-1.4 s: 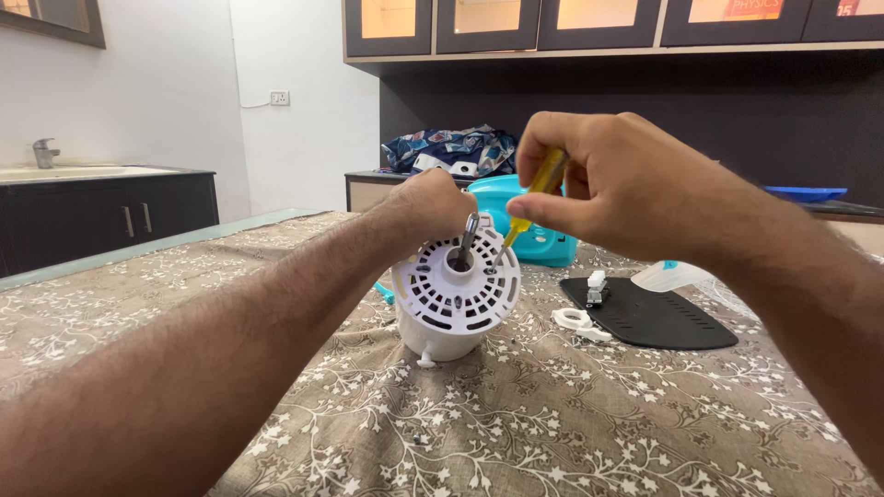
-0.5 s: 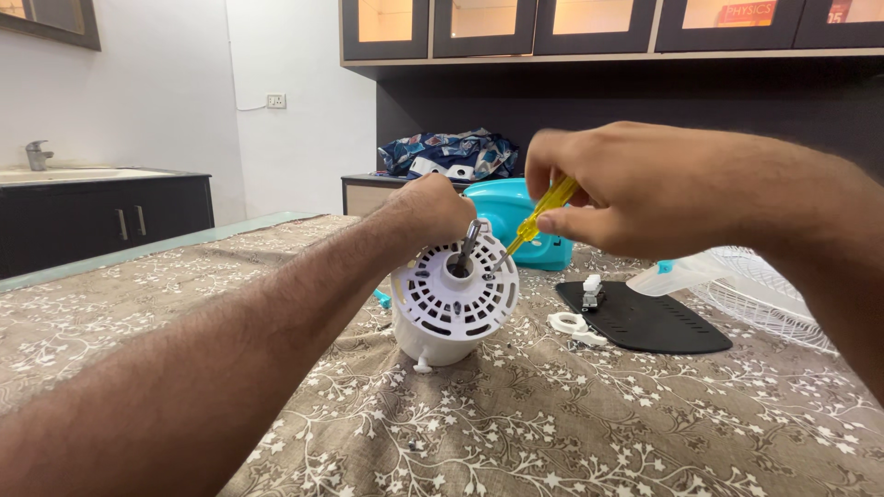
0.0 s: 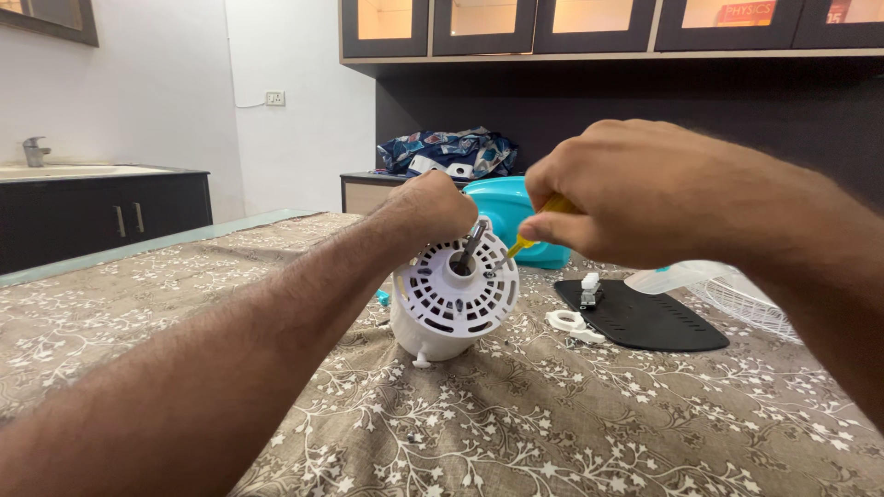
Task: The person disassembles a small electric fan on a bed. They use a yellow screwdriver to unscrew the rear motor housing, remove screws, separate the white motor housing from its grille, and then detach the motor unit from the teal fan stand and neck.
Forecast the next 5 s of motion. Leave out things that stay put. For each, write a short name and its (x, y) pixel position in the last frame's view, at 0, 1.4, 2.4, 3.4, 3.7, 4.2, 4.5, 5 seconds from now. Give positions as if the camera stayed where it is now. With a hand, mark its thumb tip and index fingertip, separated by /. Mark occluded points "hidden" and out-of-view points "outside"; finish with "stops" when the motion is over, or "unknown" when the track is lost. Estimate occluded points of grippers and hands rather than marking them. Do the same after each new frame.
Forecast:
yellow screwdriver: (536, 229) (525, 225) (517, 210) (515, 222) (528, 227) (514, 218) (518, 230) (506, 210)
left hand: (460, 210)/(454, 220) (462, 214)/(450, 219) (455, 204)/(439, 213) (452, 203)/(437, 212) (456, 201)/(439, 218) (451, 207)/(438, 215) (450, 210)/(437, 218) (451, 207)/(440, 222)
right hand: (541, 239)/(567, 234) (517, 228)/(553, 227) (508, 230)/(520, 209) (504, 219)/(540, 219) (525, 250)/(531, 230) (508, 222)/(551, 223) (507, 217)/(564, 237) (509, 236)/(517, 218)

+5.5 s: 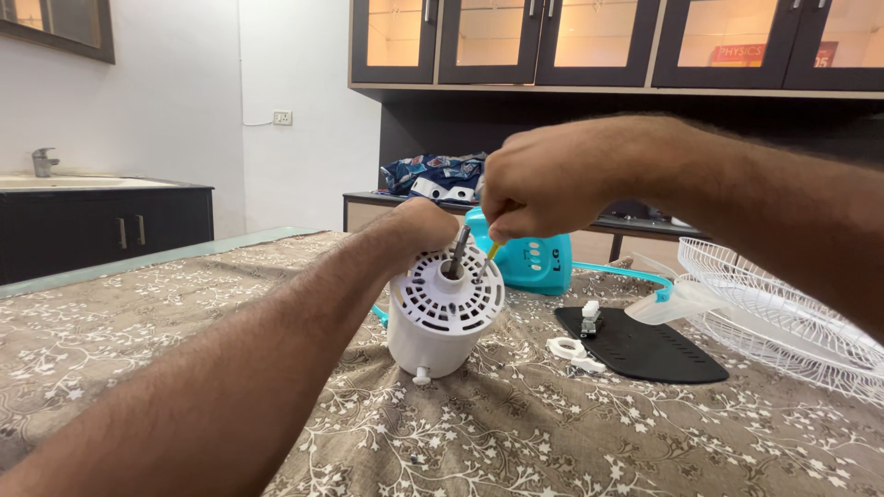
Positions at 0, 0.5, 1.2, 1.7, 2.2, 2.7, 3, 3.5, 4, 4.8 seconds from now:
yellow screwdriver: (497, 244) (507, 249) (511, 236) (496, 254) (502, 232) (496, 254) (501, 254) (502, 252) (496, 260) (586, 365)
left hand: (449, 227)/(449, 243) (454, 228)/(449, 244) (467, 240)/(451, 240) (454, 231)/(450, 246) (454, 229)/(447, 243) (450, 229)/(447, 245) (456, 229)/(446, 245) (454, 227)/(451, 244) (451, 228)/(449, 246) (460, 233)/(452, 250)
right hand: (492, 240)/(510, 234) (502, 237)/(528, 228) (514, 243)/(504, 230) (498, 244)/(525, 233) (506, 250)/(507, 237) (501, 251)/(517, 244) (493, 245)/(523, 244) (512, 261)/(519, 240) (486, 249)/(529, 244) (563, 357)/(561, 348)

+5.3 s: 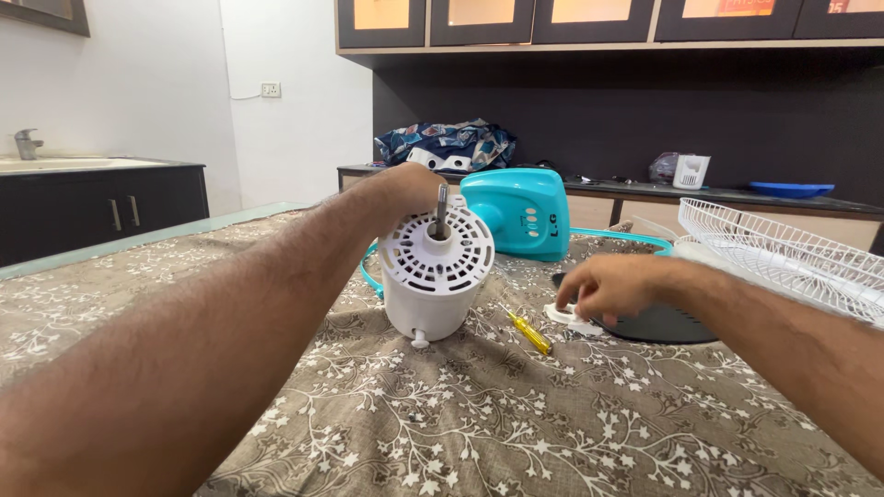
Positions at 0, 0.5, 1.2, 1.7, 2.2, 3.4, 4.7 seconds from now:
fan with white motor housing and teal stand: (435, 265) (440, 264) (441, 269) (435, 267) (441, 277) (436, 271) (456, 283)
left hand: (446, 197)/(448, 215) (455, 199)/(452, 215) (452, 205)/(451, 216) (449, 192)/(444, 207) (447, 191)/(441, 208) (434, 190)/(431, 205) (452, 195)/(455, 213)
right hand: (579, 314)/(566, 307) (542, 314)/(527, 321) (506, 334)/(496, 330) (504, 324)/(509, 321) (487, 264)/(485, 256) (471, 233)/(477, 225) (494, 254)/(499, 241)

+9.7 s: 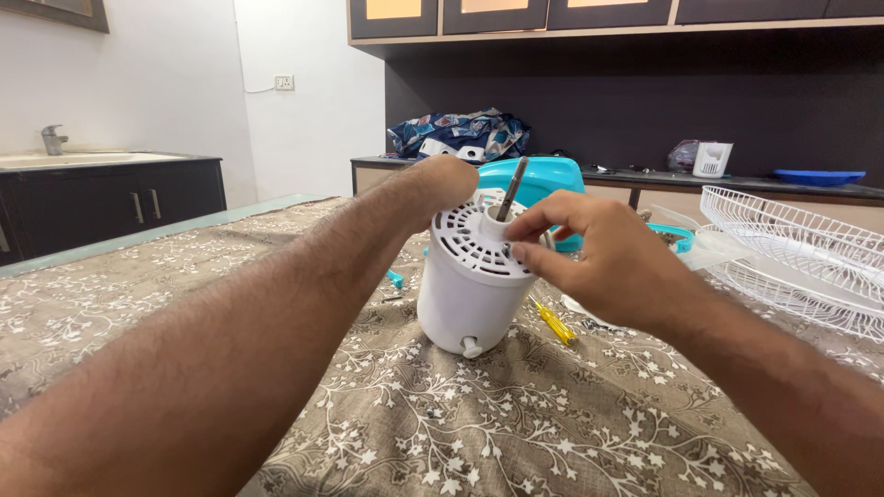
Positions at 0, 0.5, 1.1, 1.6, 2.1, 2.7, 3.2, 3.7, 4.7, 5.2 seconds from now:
yellow screwdriver: (551, 320) (548, 316) (653, 141) (582, 141) (558, 167) (547, 175) (551, 194) (604, 124) (528, 244) (512, 233)
right hand: (523, 255)/(510, 236) (555, 333)/(581, 332) (708, 90)/(691, 103) (605, 81)/(597, 83) (584, 113)/(575, 115) (534, 142)/(551, 133) (552, 173)/(575, 170) (609, 136)/(622, 120) (505, 254)/(519, 240) (498, 243)/(512, 242)

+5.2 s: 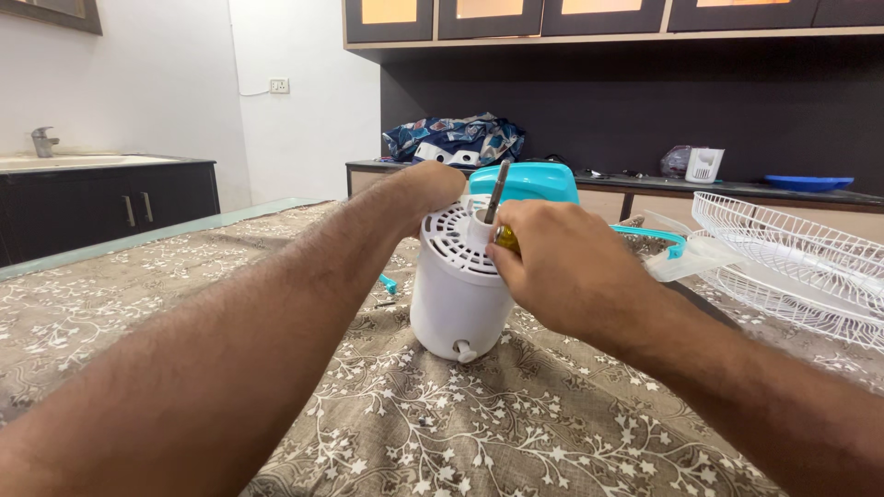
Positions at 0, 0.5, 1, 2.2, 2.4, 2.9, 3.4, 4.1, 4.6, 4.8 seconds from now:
yellow screwdriver: (507, 239) (530, 245) (554, 276) (551, 277) (537, 281) (563, 272) (559, 278) (546, 280) stops
small metal screw: hidden hidden (510, 268) (515, 258) (501, 258) (505, 262) (499, 267) stops
left hand: (455, 193)/(460, 213) (435, 196)/(452, 212) (445, 181)/(454, 212) (446, 180)/(456, 205) (437, 192)/(446, 216) stops
right hand: (493, 249)/(508, 247) (503, 238)/(511, 235) (517, 263)/(526, 253) (519, 264)/(529, 251) (507, 268)/(518, 255) (514, 271)/(511, 262) (508, 275)/(505, 270) (499, 281)/(497, 271) stops

